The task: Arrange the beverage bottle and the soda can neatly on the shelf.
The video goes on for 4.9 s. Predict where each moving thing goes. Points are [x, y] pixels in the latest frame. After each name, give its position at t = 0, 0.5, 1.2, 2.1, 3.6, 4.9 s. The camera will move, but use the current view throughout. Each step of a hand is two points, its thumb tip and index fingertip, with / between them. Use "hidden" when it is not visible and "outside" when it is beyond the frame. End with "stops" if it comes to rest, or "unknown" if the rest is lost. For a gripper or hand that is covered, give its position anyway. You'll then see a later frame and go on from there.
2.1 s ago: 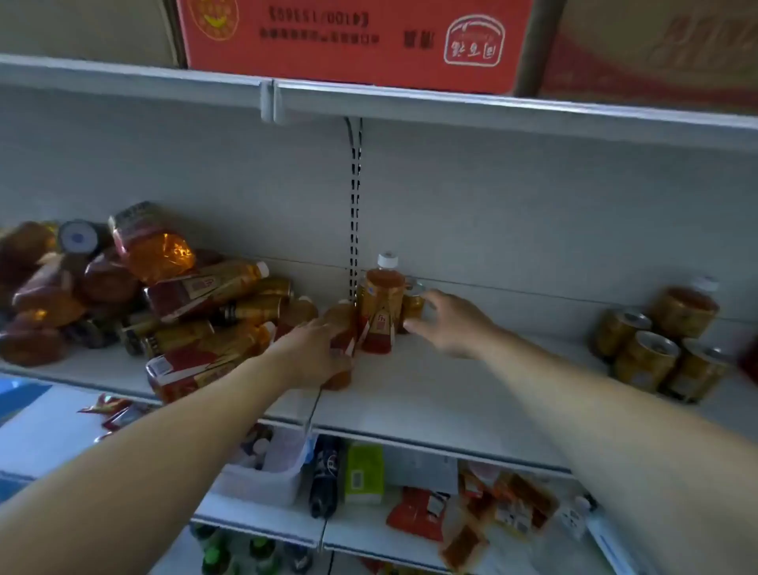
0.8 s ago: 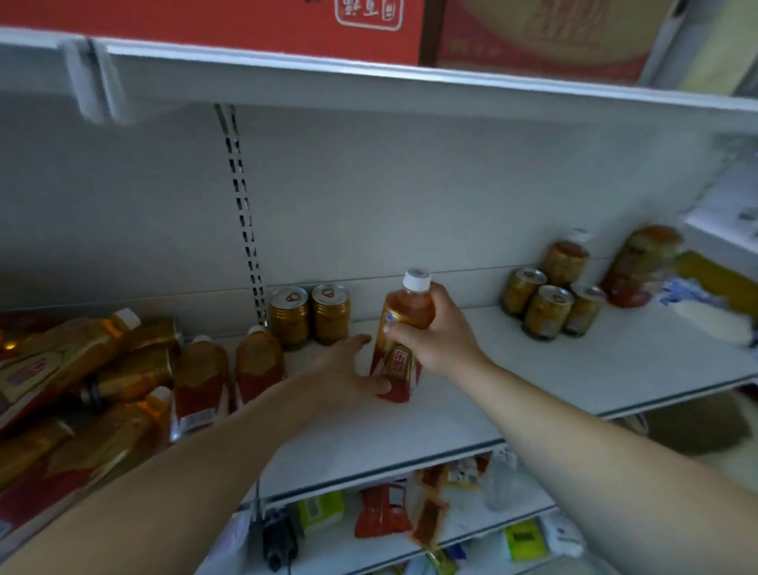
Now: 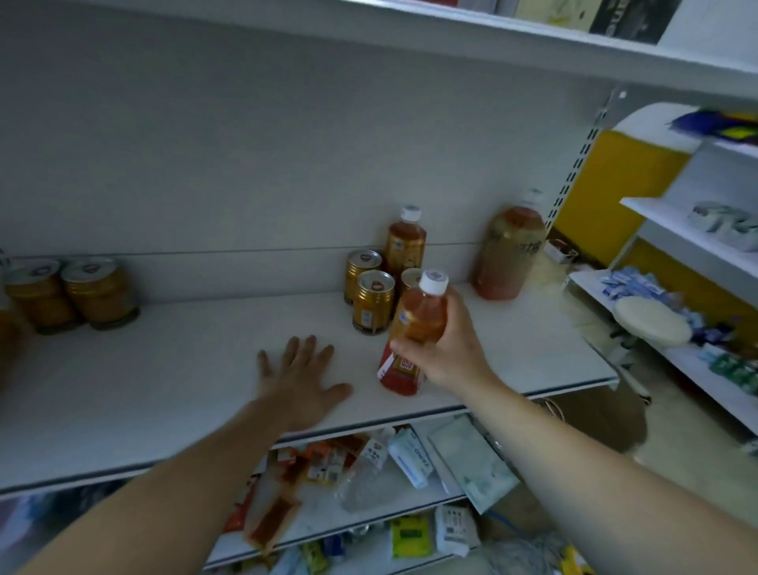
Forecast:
small amber drink bottle with white cap: [413, 333] [450, 307] [440, 257] stops
short gold can: [373, 301] [373, 301] [373, 301] [374, 301] [39, 363] [15, 319]
short gold can: [410, 285] [410, 285] [410, 285] [414, 297] [99, 353] [83, 316]
left hand: [350, 380]/[330, 338] [384, 370]/[349, 332] [388, 362]/[353, 327] [386, 308]/[358, 280] [42, 365]/[11, 304] [143, 327]/[142, 264]
right hand: [390, 340]/[422, 287] [435, 312]/[465, 265] [439, 270]/[455, 219] [402, 295]/[413, 272] [73, 362]/[87, 327] [230, 296]/[279, 262]

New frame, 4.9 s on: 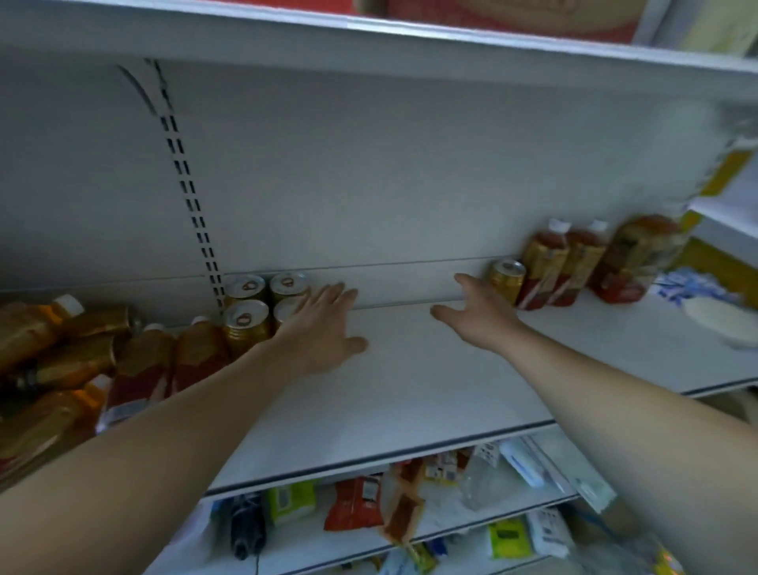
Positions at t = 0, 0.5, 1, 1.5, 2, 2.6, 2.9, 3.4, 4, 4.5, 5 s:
short gold can: [506, 280] [506, 280] [500, 284] [447, 329] [342, 373] [256, 368] stops
small amber drink bottle with white cap: [139, 377] [139, 377] [139, 377] [139, 377] [139, 377] [139, 377] [139, 377] [139, 377] [139, 377] [136, 389] [129, 397]
small amber drink bottle with white cap: [199, 356] [199, 356] [199, 356] [199, 356] [199, 356] [199, 356] [199, 356] [199, 356] [199, 356] [197, 377] [195, 383]
left hand: [369, 333]/[354, 278] [491, 336]/[458, 305] [488, 343]/[455, 315] [435, 387]/[401, 352] [318, 463]/[275, 407] [226, 505]/[224, 446] [239, 502]/[224, 434] [220, 481]/[206, 423] [152, 445]/[123, 406] [164, 412]/[135, 368] [147, 424]/[130, 381]
right hand: [431, 305]/[457, 273] [528, 303]/[531, 282] [494, 301]/[505, 273] [440, 336]/[445, 293] [332, 381]/[341, 330] [240, 377]/[267, 320] [236, 377]/[264, 325] [235, 354]/[265, 288] [215, 374]/[239, 313] [170, 392]/[205, 344] [174, 429]/[204, 392]

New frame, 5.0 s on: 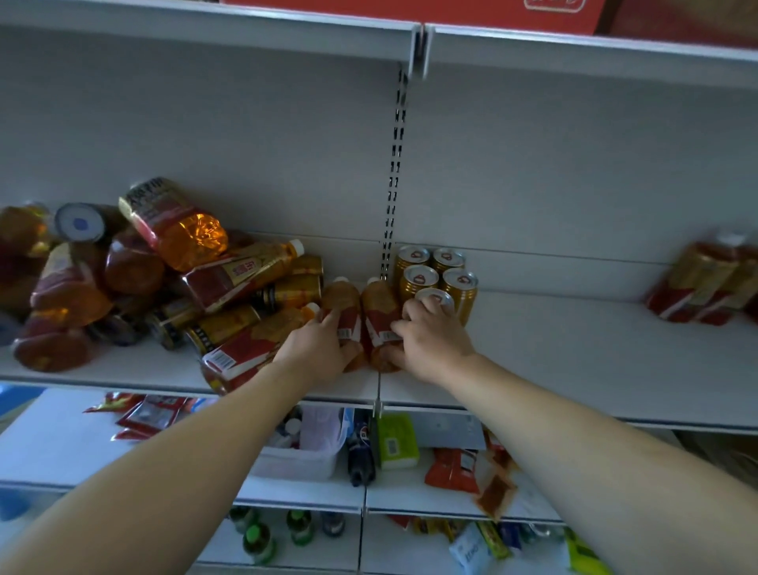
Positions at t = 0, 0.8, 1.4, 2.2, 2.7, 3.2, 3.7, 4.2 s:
small amber drink bottle with white cap: [342, 320] [334, 349] [336, 324] [377, 343] [544, 352] [689, 356] [714, 320] [747, 308]
small amber drink bottle with white cap: [381, 321] [389, 348] [397, 324] [453, 346] [645, 364] outside outside outside
left hand: [358, 341]/[340, 310] [354, 348]/[326, 334] [348, 351]/[324, 326] [390, 392]/[368, 332] [557, 400]/[524, 340] [697, 404]/[657, 343] [707, 361]/[683, 312] outside/[705, 307]
right hand: [380, 348]/[393, 328] [368, 354]/[413, 322] [385, 356]/[408, 316] [421, 369]/[461, 336] [613, 377]/[653, 354] [749, 380]/outside [757, 337]/outside outside

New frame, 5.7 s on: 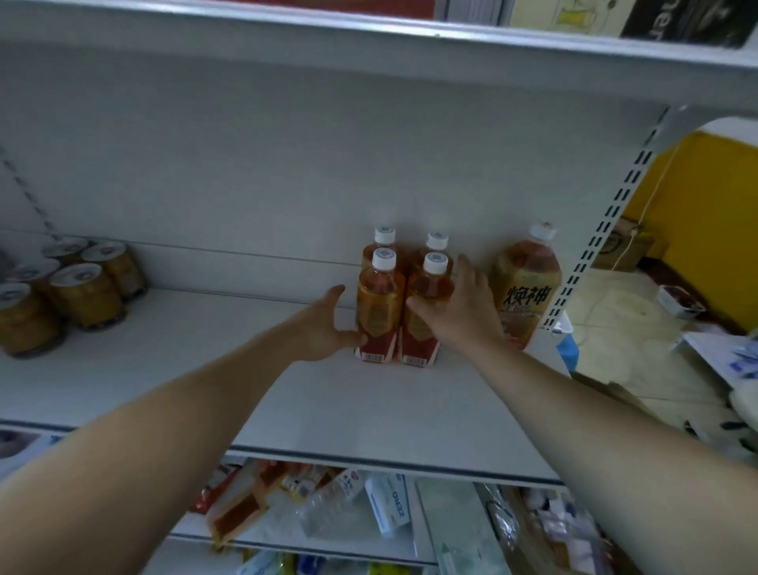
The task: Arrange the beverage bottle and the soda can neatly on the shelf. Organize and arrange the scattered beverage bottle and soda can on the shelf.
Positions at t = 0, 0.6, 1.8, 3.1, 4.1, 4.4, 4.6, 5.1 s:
left hand: [367, 337]/[341, 281] outside outside outside outside outside outside outside
right hand: [408, 297]/[459, 253] [32, 301]/[115, 248] outside outside outside outside outside outside

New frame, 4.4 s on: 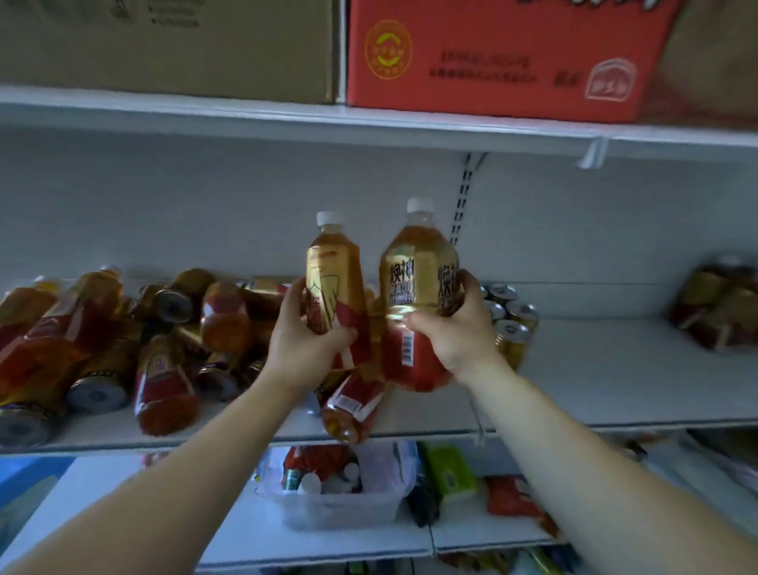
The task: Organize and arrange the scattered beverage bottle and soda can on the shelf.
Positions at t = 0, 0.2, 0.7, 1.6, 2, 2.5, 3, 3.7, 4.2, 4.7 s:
small amber drink bottle with white cap: [336, 292] [465, 317] outside outside outside outside outside outside outside outside
large amber drink bottle with gold and red label: [418, 299] [551, 348] outside outside outside outside outside outside outside outside
left hand: [354, 329]/[315, 284] [474, 337]/[453, 308] outside outside outside/[755, 334] outside/[752, 327] outside outside outside outside/[741, 325]
right hand: [400, 316]/[429, 277] [548, 364]/[562, 329] outside outside outside outside outside outside outside outside

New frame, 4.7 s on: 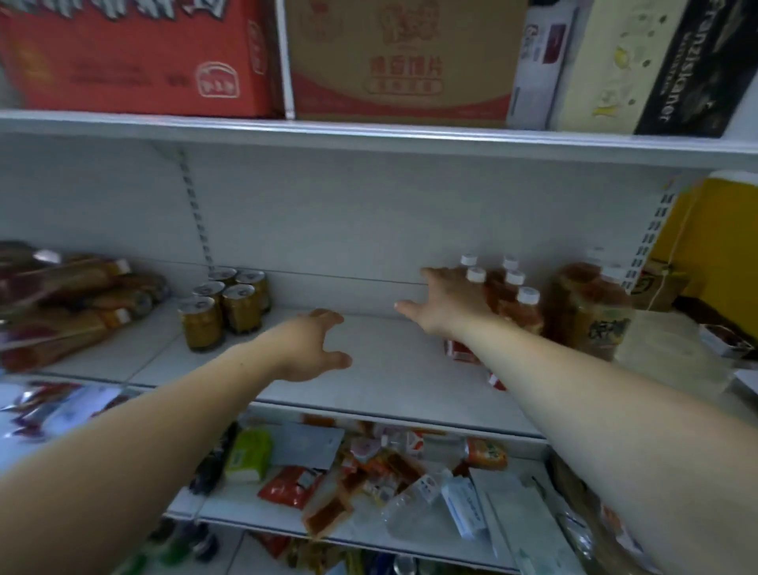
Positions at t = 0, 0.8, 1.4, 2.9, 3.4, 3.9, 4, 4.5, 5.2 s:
small amber drink bottle with white cap: [65, 281] [65, 281] [73, 274] [68, 262] [51, 258] [102, 289] [130, 311] [299, 369] [437, 350]
small amber drink bottle with white cap: [59, 338] [59, 338] [59, 338] [23, 306] [25, 300] [76, 324] [108, 350] [332, 463] [497, 371]
left hand: [354, 354]/[343, 310] [66, 321]/[68, 295] [59, 295]/[67, 259] [48, 285]/[53, 254] [29, 282]/[39, 251] [79, 322]/[98, 288] [109, 347]/[128, 309] [280, 430]/[292, 367] [444, 388]/[424, 347]
right hand: [394, 301]/[422, 271] [102, 276]/[135, 252] [93, 286]/[128, 285] [21, 304]/[70, 277] [32, 293]/[76, 268] [93, 310]/[132, 283] [124, 330]/[170, 300] [328, 424]/[395, 414] [479, 360]/[522, 339]

